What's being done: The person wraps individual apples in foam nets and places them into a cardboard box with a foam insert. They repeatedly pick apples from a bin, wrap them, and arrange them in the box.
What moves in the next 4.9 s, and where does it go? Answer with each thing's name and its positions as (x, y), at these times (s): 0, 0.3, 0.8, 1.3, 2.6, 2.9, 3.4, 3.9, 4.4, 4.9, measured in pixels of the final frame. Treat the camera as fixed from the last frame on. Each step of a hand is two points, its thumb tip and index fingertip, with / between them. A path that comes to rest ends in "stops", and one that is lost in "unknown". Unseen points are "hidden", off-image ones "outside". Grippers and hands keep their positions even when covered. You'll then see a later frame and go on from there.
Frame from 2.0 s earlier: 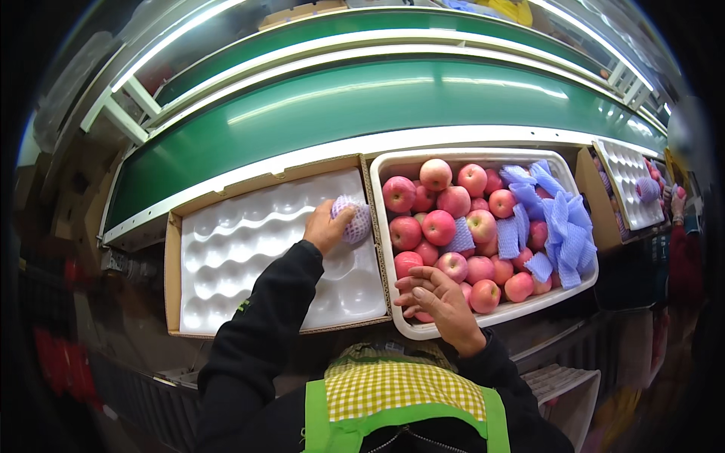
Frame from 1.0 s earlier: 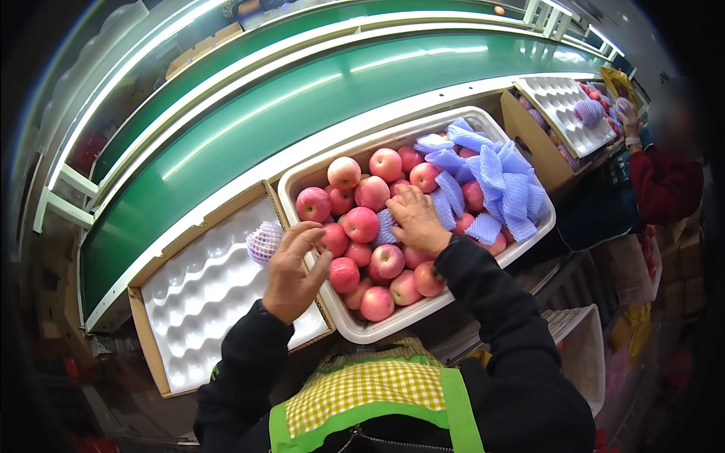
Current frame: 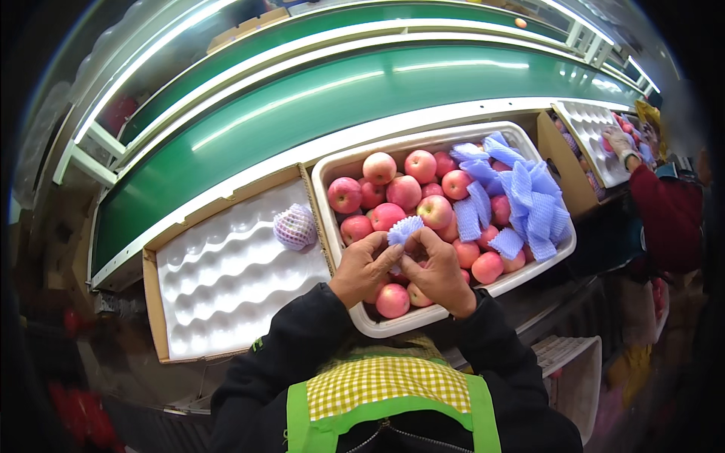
red apple: (387, 217) (387, 217) (387, 217) (387, 223) (404, 249) (387, 256) (362, 268) (341, 308) (263, 244) (263, 239)
purple foam net: (404, 231) (396, 254) (407, 258) (439, 250) (401, 241) (385, 256) (360, 266) (338, 309) (262, 244) (263, 239)
left hand: (402, 249)/(401, 239) (384, 251)/(384, 242) (418, 291)/(420, 279) (384, 240)/(387, 201) (381, 285)/(376, 285) (374, 318)/(370, 318) (362, 277)/(359, 242) (343, 351)/(332, 271) (263, 244)/(262, 236) (247, 224)/(257, 242)
right hand: (400, 259)/(406, 251) (415, 256)/(413, 242) (434, 271)/(412, 244) (462, 251)/(444, 237) (393, 276)/(419, 228) (380, 289)/(403, 236) (358, 289)/(379, 238) (350, 321)/(338, 282) (349, 304)/(343, 279) (362, 302)/(356, 285)

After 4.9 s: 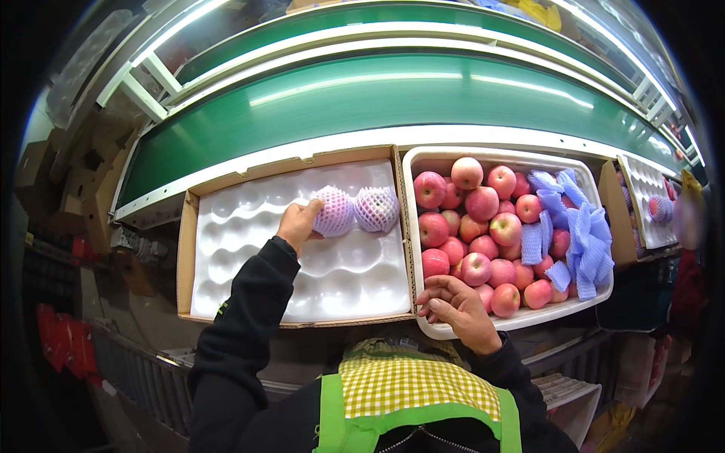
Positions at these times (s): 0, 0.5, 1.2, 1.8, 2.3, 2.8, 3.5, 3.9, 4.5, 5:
red-yellow apple: (505, 230) (505, 230) (505, 230) (505, 230) (505, 230) (505, 230) (505, 230) (514, 228) (499, 311) (489, 267)
purple foam net: (531, 243) (531, 243) (531, 243) (517, 242) (516, 262) (495, 274) (509, 272) (549, 280) (495, 277) (486, 261)
purple foam net: (546, 231) (546, 231) (546, 231) (546, 231) (534, 234) (538, 245) stops
left hand: (319, 193)/(322, 213) (343, 233)/(339, 188) (346, 233)/(332, 187) (471, 273)/(481, 246) (509, 280)/(509, 269) (489, 270)/(483, 265) (503, 297)/(510, 284) (505, 247)/(526, 216) (474, 279)/(498, 271) (457, 298)/(465, 288)
right hand: (432, 301)/(426, 282) (388, 232)/(379, 195) (362, 215)/(354, 187) (524, 244)/(530, 237) (515, 282)/(521, 242) (509, 287)/(519, 275) (546, 285)/(522, 268) (573, 289)/(551, 268) (514, 348)/(497, 270) (475, 303)/(500, 241)

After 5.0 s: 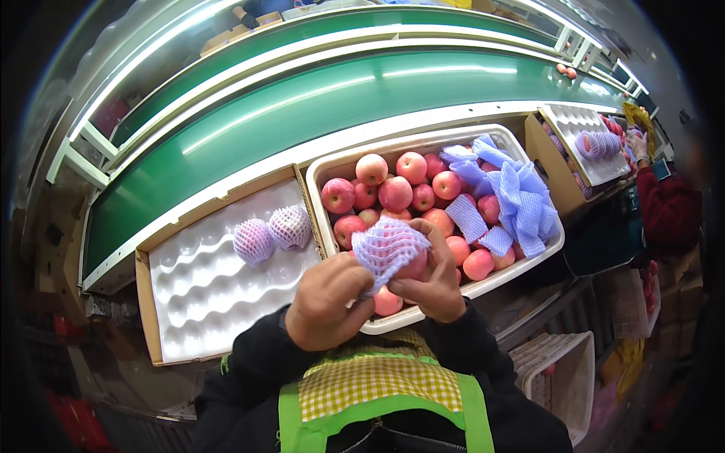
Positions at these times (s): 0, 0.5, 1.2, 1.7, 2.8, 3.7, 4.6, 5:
red-yellow apple: (395, 254) (368, 253) (219, 270) (222, 257) stops
purple foam net: (386, 249) (366, 254) (217, 269) (222, 258) stops
purple foam net: (466, 217) (466, 217) (466, 217) (466, 217) (448, 208) (409, 276) (405, 242) (430, 258)
left hand: (365, 292)/(364, 280) (337, 292)/(326, 266) (215, 276)/(219, 262) (214, 257)/(220, 244) (221, 242)/(217, 223) (402, 266)/(398, 256) (400, 270)/(401, 258) (330, 210)/(336, 182)
right hand: (387, 292)/(401, 226) (356, 279)/(383, 224) (305, 306)/(299, 289) (323, 304)/(317, 285) (454, 218)/(455, 206) (419, 269)/(417, 265) (429, 238)/(402, 237) (463, 249)/(428, 242)

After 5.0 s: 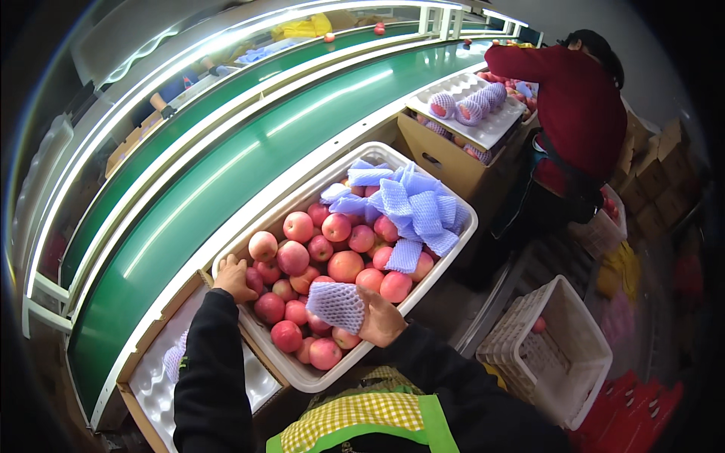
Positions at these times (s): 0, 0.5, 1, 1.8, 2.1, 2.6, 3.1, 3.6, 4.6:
red apple: (249, 281) (259, 277) (278, 278) (330, 377) (295, 339) (280, 330) (268, 356) (255, 356) (221, 391)
purple foam net: (336, 306) (323, 306) (333, 313) (282, 373) (260, 340) (271, 334) (257, 361) (247, 361) (211, 399)
left hand: (248, 293)/(243, 266) (261, 291)/(251, 269) (288, 296)/(271, 260) (283, 362)/(311, 342) (266, 361)/(255, 350) (289, 373)/(279, 366) (237, 365)/(227, 359) (252, 353)/(251, 333) (220, 409)/(219, 381)
right hand: (363, 284)/(330, 291) (325, 298)/(308, 294) (344, 298)/(320, 294) (373, 381)/(296, 353) (305, 359)/(288, 308) (278, 352)/(285, 296) (279, 384)/(262, 326) (269, 364)/(258, 326) (241, 404)/(228, 368)

